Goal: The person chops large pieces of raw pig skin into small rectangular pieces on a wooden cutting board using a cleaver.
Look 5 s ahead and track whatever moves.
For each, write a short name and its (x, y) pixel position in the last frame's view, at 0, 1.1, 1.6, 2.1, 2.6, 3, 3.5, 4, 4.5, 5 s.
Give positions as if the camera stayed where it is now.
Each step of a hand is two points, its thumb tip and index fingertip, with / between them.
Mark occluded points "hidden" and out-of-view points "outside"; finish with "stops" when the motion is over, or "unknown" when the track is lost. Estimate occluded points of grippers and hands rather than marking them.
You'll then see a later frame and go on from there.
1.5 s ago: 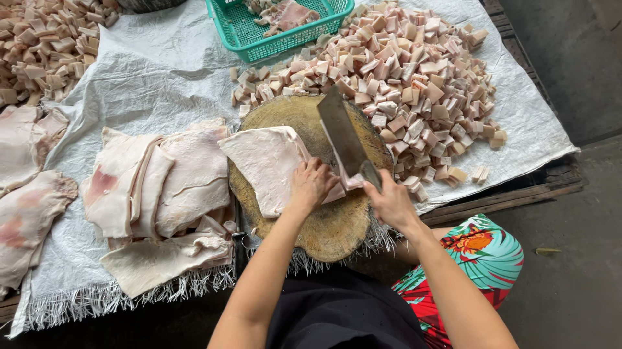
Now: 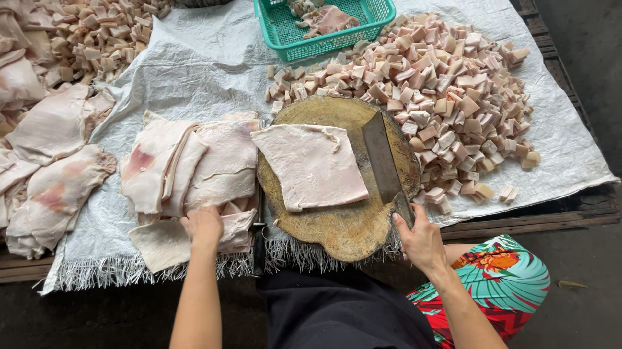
metal cleaver: (383, 160) (401, 170) (397, 177) (373, 150) (354, 155) (395, 68) (343, 132) (345, 106) (367, 168) (377, 151)
pig skin slab: (313, 167) (336, 180) (343, 180) (335, 189) (331, 188) (333, 187) (328, 187) (338, 189) (335, 197) (336, 198)
left hand: (215, 210)/(216, 209) (362, 210)/(359, 196) (311, 168)/(300, 178) (306, 183)/(295, 183) (312, 157)/(299, 152) (314, 157)/(307, 153) (328, 158)/(320, 143) (316, 145)/(322, 138) (310, 173)/(321, 167) (314, 182)/(325, 166)
right hand: (397, 215)/(404, 208) (409, 219)/(418, 213) (393, 223)/(405, 214) (386, 200)/(396, 187) (370, 201)/(381, 192) (385, 175)/(399, 165) (359, 175)/(371, 170) (363, 149)/(372, 149) (388, 228)/(398, 216) (383, 219)/(399, 208)

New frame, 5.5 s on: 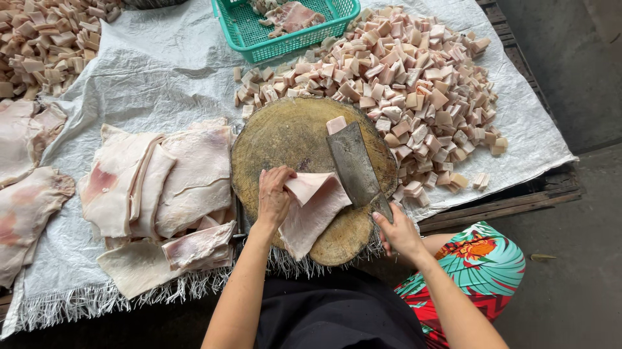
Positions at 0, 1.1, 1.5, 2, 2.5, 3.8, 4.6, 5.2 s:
metal cleaver: (355, 167) (350, 86) (301, 145) (323, 146) (332, 147) (308, 182) (296, 159) (309, 152)
pig skin strip: (337, 127) (338, 157) stops
left hand: (284, 184)/(294, 175) (294, 161)/(288, 152) (295, 162)/(292, 148) (283, 180)/(293, 171) (288, 196)/(294, 184) (280, 174)/(270, 165) (291, 174)/(281, 167) (269, 175)/(276, 165)
right hand: (375, 212)/(377, 212) (337, 188)/(349, 178) (324, 188)/(334, 185) (348, 202)/(355, 200) (363, 231)/(372, 214) (331, 230)/(342, 221) (322, 205)/(334, 199) (336, 211)/(348, 203)

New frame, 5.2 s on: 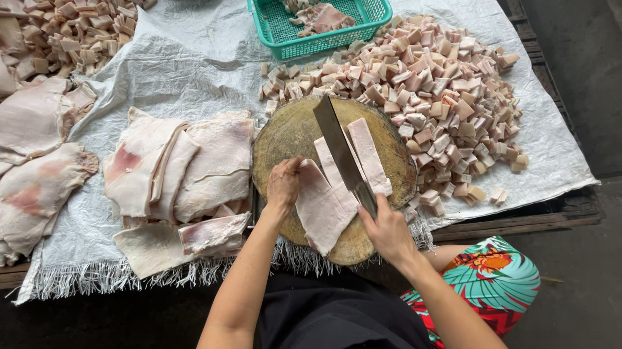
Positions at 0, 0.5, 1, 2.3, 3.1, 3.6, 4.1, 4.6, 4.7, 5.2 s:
metal cleaver: (339, 147) (346, 167) (338, 189) (311, 150) (302, 126) (333, 184) (382, 153) (338, 184) (344, 183) (342, 193)
pig skin slab: (323, 208) (323, 212) (320, 217) (318, 194) (324, 200) (319, 201) (319, 204) (308, 199) (308, 193) (310, 179)
left hand: (295, 167)/(303, 158) (298, 196)/(302, 184) (296, 203)/(298, 194) (297, 156)/(289, 149) (311, 170)/(306, 157) (290, 172)/(301, 159) (299, 189)/(303, 177) (282, 186)/(279, 175) (288, 168)/(286, 158) (301, 179)/(291, 180)
right hand: (361, 208)/(373, 201) (377, 245)/(386, 230) (362, 243)/(375, 236) (337, 200)/(345, 197) (327, 172)/(336, 169) (363, 242)/(371, 231) (379, 245)/(389, 228) (364, 233)/(372, 222) (370, 236)/(375, 228) (364, 249)/(376, 239)

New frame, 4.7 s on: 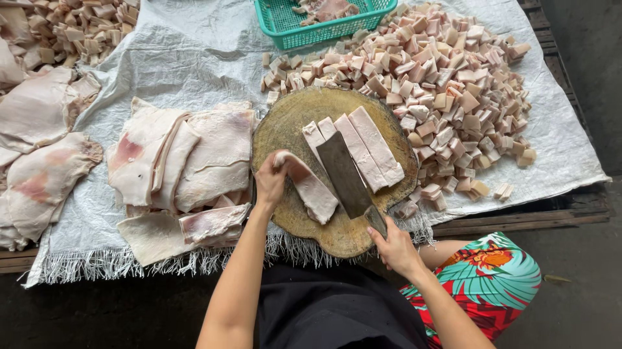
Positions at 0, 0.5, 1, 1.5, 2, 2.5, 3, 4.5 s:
metal cleaver: (345, 176) (343, 187) (381, 156) (344, 182) (398, 161) (399, 164) (410, 165) (387, 149)
pig skin slab: (309, 187) (312, 173) (309, 176) (285, 174) (277, 167) stops
pig skin strip: (376, 145) (376, 145) (379, 146) (336, 174) (316, 176) (316, 180) (313, 174) (356, 169)
pig skin strip: (361, 153) (361, 153) (361, 153) (331, 169) (314, 146) stops
pig skin strip: (328, 130) (328, 130) (328, 130) (313, 169) (294, 161) stops
pig skin strip: (315, 139) (315, 139) (315, 139) (301, 171) (286, 164) stops
left hand: (289, 161)/(288, 151) (303, 173)/(293, 174) (307, 179)/(294, 169) (279, 183)/(269, 167) (286, 162)/(302, 140) (290, 166)/(297, 151) (319, 174)/(307, 160) (327, 175)/(322, 170)
right hand: (370, 230)/(376, 222) (364, 243)/(376, 233) (402, 216)/(412, 210) (361, 232)/(373, 219) (408, 219)/(418, 211) (405, 224)/(415, 218) (411, 221)/(421, 212) (397, 200)/(412, 197)

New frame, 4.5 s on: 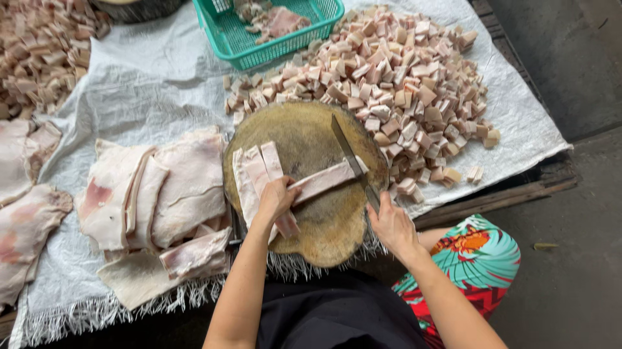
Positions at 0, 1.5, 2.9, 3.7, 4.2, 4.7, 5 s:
metal cleaver: (351, 157) (340, 157) (330, 169) (320, 170) (308, 173) (354, 139) (384, 133)
pig skin strip: (328, 178) (321, 183) (320, 182) (317, 188) (312, 188) (311, 187) hidden
bunch of small pig skin pieces: hidden (343, 165) (343, 165) (343, 165) (343, 165) (335, 176) (355, 161)
left hand: (299, 190)/(294, 185) (307, 186)/(302, 183) (308, 186)/(304, 184) (307, 187)/(304, 184) (299, 181)/(297, 175) (318, 192)/(306, 177) (355, 191)/(324, 156)
right hand: (369, 206)/(383, 200) (363, 203)/(375, 201) (354, 218)/(366, 217) (346, 216)/(359, 215) (334, 219)/(346, 216) (373, 201)/(380, 204) (392, 190)/(399, 194)

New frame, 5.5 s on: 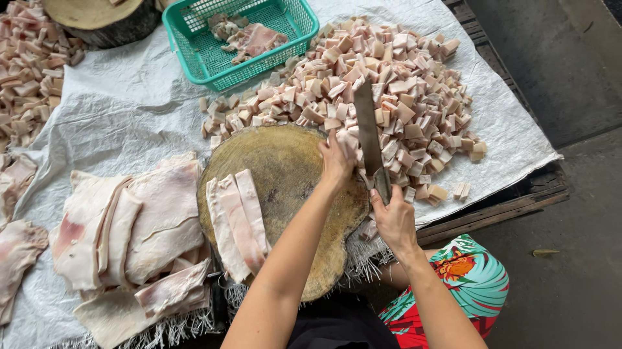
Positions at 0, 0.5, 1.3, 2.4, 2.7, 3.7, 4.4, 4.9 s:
metal cleaver: (368, 131) (352, 165) (360, 183) (349, 183) (336, 144) (333, 176) (322, 182) (308, 186)
pig skin strip: (252, 210) (252, 210) (285, 198) (309, 194) (310, 199) (308, 203) stops
left hand: (353, 161)/(330, 126) (243, 160)/(233, 144) (282, 211)/(287, 200) (279, 208)/(277, 202) (280, 212)/(278, 205) (291, 210)/(289, 206) stops
right hand: (372, 191)/(382, 191) (372, 224)/(379, 220) (369, 238)/(381, 238) (368, 238)/(378, 225) (354, 228)/(366, 218) (356, 227)/(364, 225) (349, 233)/(358, 230) (334, 239)/(348, 235)

